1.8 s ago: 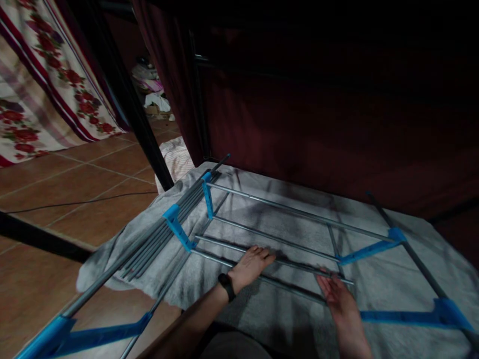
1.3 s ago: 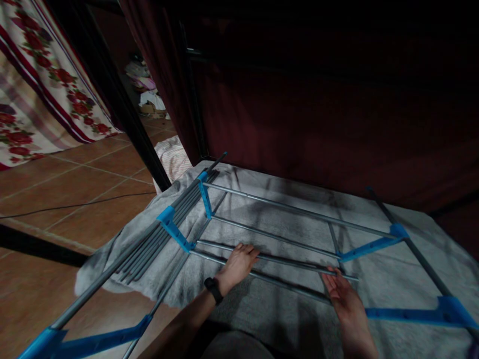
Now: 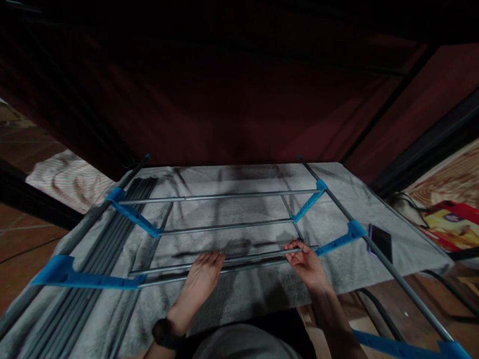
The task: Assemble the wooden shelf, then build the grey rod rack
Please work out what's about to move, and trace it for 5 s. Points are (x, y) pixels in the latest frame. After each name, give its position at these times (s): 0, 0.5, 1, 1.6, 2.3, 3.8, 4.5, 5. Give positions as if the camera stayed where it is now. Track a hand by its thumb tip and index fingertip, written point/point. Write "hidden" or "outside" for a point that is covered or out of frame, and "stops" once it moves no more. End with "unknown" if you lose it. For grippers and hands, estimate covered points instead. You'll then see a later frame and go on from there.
grey metal rod: (228, 259) (235, 244) (240, 232) (240, 223) (244, 238) (239, 234) stops
left hand: (216, 264)/(224, 262) (207, 249)/(213, 248) (166, 246)/(166, 240) (167, 235)/(162, 226) (178, 252)/(186, 246) (214, 241)/(216, 240) stops
right hand: (293, 243)/(296, 242) (297, 231)/(300, 230) (294, 218)/(300, 217) (291, 212)/(296, 211) (292, 225)/(293, 223) (271, 230)/(272, 228) stops

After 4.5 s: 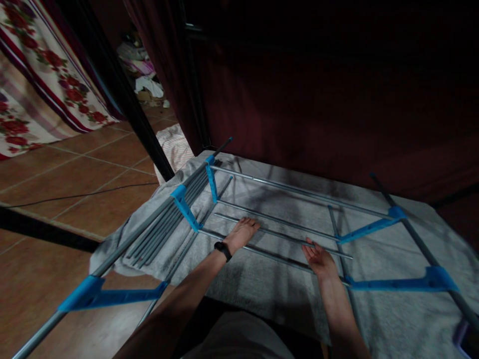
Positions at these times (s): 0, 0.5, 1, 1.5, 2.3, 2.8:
grey metal rod: (278, 234) (278, 233) (278, 234) (267, 233) stops
right hand: (313, 245)/(315, 244) (313, 245)/(315, 243) (323, 253)/(326, 252) (326, 249)/(327, 251) (346, 251)/(336, 250) unknown

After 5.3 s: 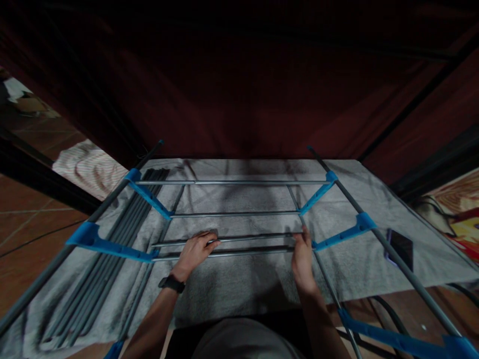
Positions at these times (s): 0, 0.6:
right hand: (296, 235)/(297, 226) (269, 242)/(267, 242)

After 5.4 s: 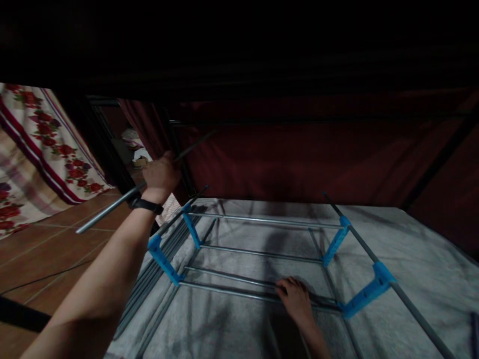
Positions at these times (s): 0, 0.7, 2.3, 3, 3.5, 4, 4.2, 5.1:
grey metal rod: (153, 178) (258, 246) (249, 264) (250, 268) (251, 267) (255, 268) (256, 269) (260, 270)
left hand: (187, 160)/(173, 160) (233, 260)/(245, 253) (233, 271)/(246, 265) (239, 269)/(243, 266) (238, 267)/(241, 264) (237, 269)/(243, 267) stops
right hand: (280, 289)/(278, 290) (281, 289)/(279, 290) (290, 271)/(294, 273) (312, 268)/(314, 271) (316, 270)/(317, 271) (314, 272)/(316, 271) (314, 272)/(315, 273) (314, 273)/(317, 278)

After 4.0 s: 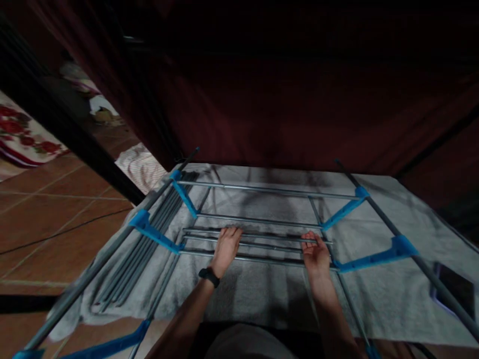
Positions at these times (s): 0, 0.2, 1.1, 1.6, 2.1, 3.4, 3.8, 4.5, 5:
left hand: (239, 237)/(244, 235) (238, 237)/(244, 235) (238, 238)/(243, 237) (239, 239)/(243, 240) (239, 239)/(243, 241) (225, 235)/(228, 236) (221, 239)/(224, 235) (224, 240)/(227, 235) (225, 239)/(227, 235)

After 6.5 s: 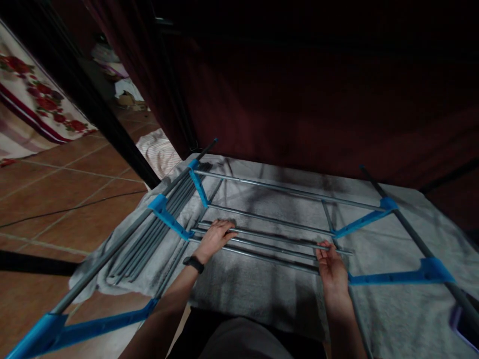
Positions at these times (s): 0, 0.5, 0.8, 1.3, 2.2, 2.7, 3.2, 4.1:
grey metal rod: (271, 236) (271, 237) (271, 237) (271, 238) (270, 237) (271, 237) (267, 239) (259, 233)
left hand: (236, 233)/(235, 231) (236, 234)/(235, 233) (233, 234)/(235, 233) (232, 234)/(237, 233) (232, 233)/(236, 233) (233, 234)/(238, 233) (233, 234)/(236, 232) (227, 227)/(228, 225)

